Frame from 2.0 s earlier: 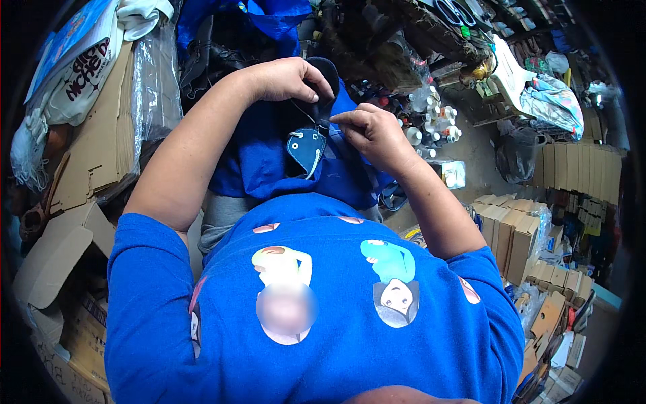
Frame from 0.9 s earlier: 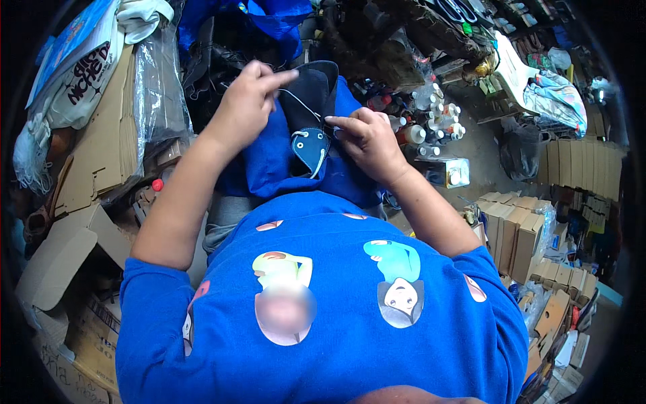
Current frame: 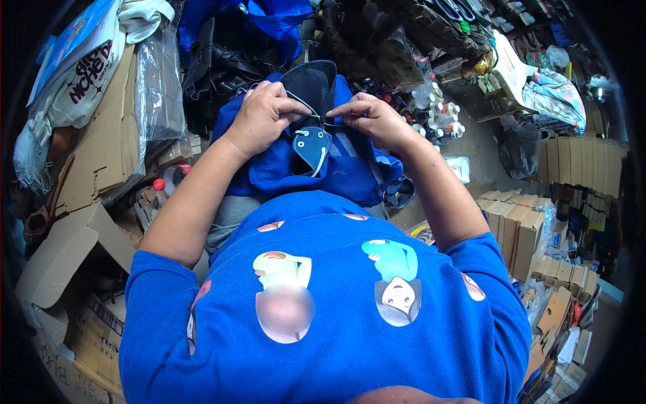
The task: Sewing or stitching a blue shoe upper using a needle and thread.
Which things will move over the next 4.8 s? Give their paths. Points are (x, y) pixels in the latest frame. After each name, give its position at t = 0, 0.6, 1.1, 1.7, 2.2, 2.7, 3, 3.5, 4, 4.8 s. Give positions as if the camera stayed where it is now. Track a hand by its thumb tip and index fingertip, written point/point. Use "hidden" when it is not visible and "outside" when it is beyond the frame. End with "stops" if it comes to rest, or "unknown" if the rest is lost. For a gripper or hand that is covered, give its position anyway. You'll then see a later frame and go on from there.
white sewing thread: (308, 107) (310, 106) (314, 111) (327, 120) (330, 113) (319, 116) (349, 127) (326, 113) (329, 117) (331, 117)
metal sewing needle: (324, 115) (325, 114) (325, 117) (337, 118) hidden hidden hidden hidden hidden hidden
left hand: (293, 116)/(304, 112) (297, 115)/(303, 107) (309, 120)/(306, 111) (304, 115)/(305, 111) (300, 116)/(303, 116) (210, 114)/(213, 112) (332, 118)/(337, 145) (44, 105)/(38, 103) (295, 118)/(285, 114) (318, 111)/(322, 82)
right hand: (346, 124)/(330, 116) (346, 124)/(333, 112) (330, 122)/(328, 111) (346, 128)/(351, 125) (352, 112)/(353, 106) (383, 110)/(386, 110) (355, 57)/(337, 78) (482, 179)/(485, 175) (360, 128)/(363, 131) (345, 113)/(341, 107)

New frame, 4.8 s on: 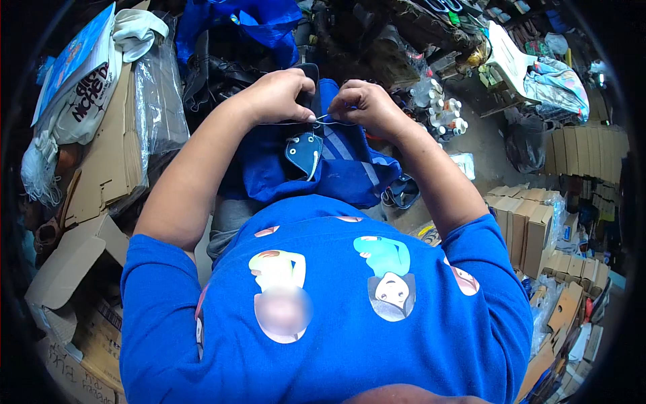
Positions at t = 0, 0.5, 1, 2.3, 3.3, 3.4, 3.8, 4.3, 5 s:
dark blue shoe upper with eyelets: (305, 129) (304, 126) (306, 130) (301, 123) (315, 130) (321, 130) (313, 139) (313, 133) (314, 132)
white sewing thread: (323, 121) (300, 126) (309, 127) (312, 122) (298, 124) (298, 124) (298, 124) (332, 138) (309, 128)
metal sewing needle: hidden (317, 123) hidden hidden hidden hidden hidden (335, 129) (325, 129)
left hand: (310, 116)/(313, 88) (303, 122)/(311, 113) (299, 126)/(313, 115) (226, 64)/(226, 90) (311, 178)/(310, 146) (315, 183)/(318, 150) (323, 113)/(322, 90) (325, 114)/(324, 93) (317, 120)/(331, 108)
right hand: (338, 116)/(334, 111) (331, 131)/(324, 124) (333, 128)/(327, 128) (382, 82)/(379, 106) (328, 113)/(343, 98) (336, 116)/(349, 107) (330, 136)/(344, 127) (356, 142)/(350, 133) (346, 137)/(336, 129)

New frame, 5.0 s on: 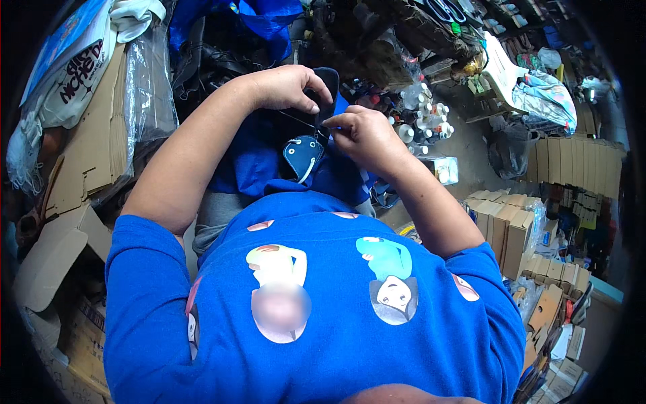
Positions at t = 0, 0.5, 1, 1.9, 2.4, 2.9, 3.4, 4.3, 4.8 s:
dark blue shoe upper with eyelets: (309, 127) (310, 126) (307, 124) (306, 127) (306, 125) (308, 122) (316, 120) (299, 108) (299, 108)
white sewing thread: (305, 123) (329, 136) (301, 118) (319, 131) (316, 128) (318, 123) (331, 117) (308, 120) (307, 115)
left hand: (313, 116)/(327, 105) (308, 121)/(329, 104) (272, 112)/(294, 99) (293, 122)/(304, 117) (297, 128)/(301, 116) (291, 126)/(286, 120) (305, 121)/(303, 118) (267, 128)/(272, 126) (300, 164)/(297, 165)
right hand: (341, 135)/(331, 126) (342, 131)/(329, 123) (341, 143)/(326, 129) (336, 131)/(323, 123) (331, 135)/(325, 119) (337, 123)/(339, 121) (363, 96)/(364, 93) (345, 123)/(338, 120) (332, 92)/(322, 97)

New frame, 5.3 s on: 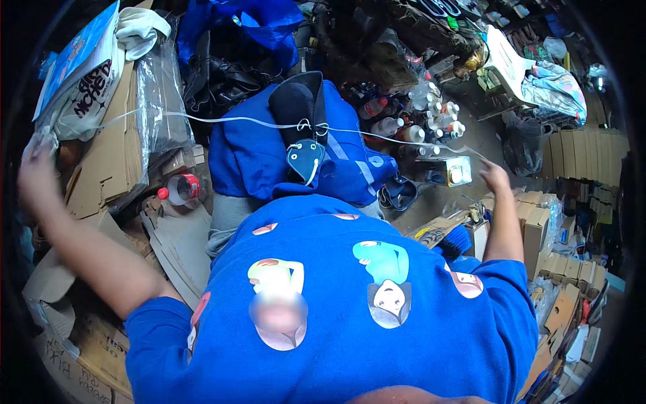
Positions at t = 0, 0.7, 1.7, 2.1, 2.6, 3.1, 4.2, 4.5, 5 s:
dark blue shoe upper with eyelets: (301, 123) (301, 123) (309, 130) (310, 131) (311, 128) (309, 127) (319, 119) (343, 118) (324, 127)
white sewing thread: (309, 126) (315, 125) (312, 127) (314, 128) (321, 131) (317, 126) (293, 126) (293, 126) (317, 158)
right hand: (480, 174)/(481, 162) (389, 114)/(381, 105) (340, 136)/(330, 128) (338, 141)/(331, 136) (335, 113)/(335, 115) (399, 79)/(377, 82) (328, 110)/(344, 94) (357, 107)/(370, 115) (338, 125)/(352, 129)

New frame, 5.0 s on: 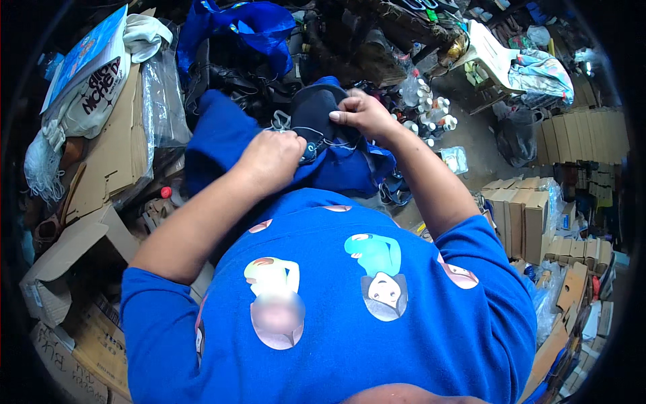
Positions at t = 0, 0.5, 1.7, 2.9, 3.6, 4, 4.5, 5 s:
dark blue shoe upper with eyelets: (316, 119) (316, 115) (306, 120) (303, 119) (305, 112) (305, 112) (305, 112) (306, 119)
white sewing thread: (311, 131) (315, 124) (326, 106) (315, 116) (314, 106) (292, 108) (304, 101) (294, 96)
left hand: (293, 162)/(292, 151) (295, 156)/(291, 149) (321, 108)/(320, 102) (311, 117)/(329, 105) (281, 122)/(283, 114) (190, 92)/(194, 84) (265, 128)/(270, 122) (292, 122)/(300, 116)
right hand: (330, 116)/(343, 120) (323, 116)/(336, 119) (353, 116)/(343, 109) (338, 123)/(329, 118) (464, 233)/(416, 302) (512, 261)/(491, 322) (335, 114)/(331, 103) (339, 123)/(328, 118)

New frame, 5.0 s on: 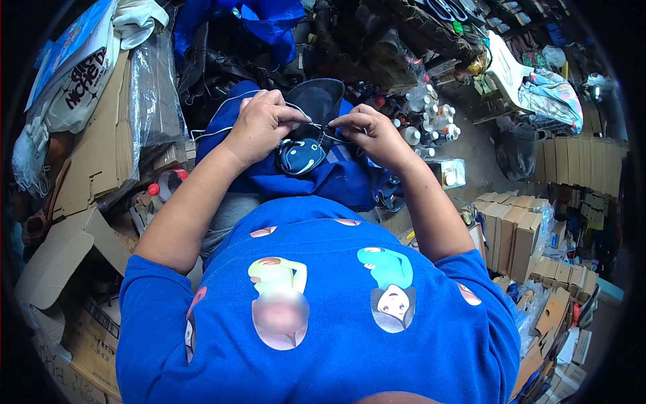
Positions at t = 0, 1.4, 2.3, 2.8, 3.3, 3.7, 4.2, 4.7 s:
white sewing thread: (301, 112) (307, 107) (305, 109) (305, 109) (326, 124) (315, 126) stops
left hand: (293, 127)/(303, 121) (297, 132)/(299, 124) (297, 129)/(305, 120) (301, 127)/(296, 121) (301, 124)/(304, 120) (299, 124)/(299, 121) (193, 117)/(194, 115) (187, 101)/(199, 91)
right hand: (344, 133)/(333, 126) (335, 136)/(328, 124) (334, 134)/(326, 122) (330, 127)/(333, 126) (369, 120)/(368, 120) (340, 130)/(342, 126) (387, 123)/(388, 122) (378, 144)/(375, 135)

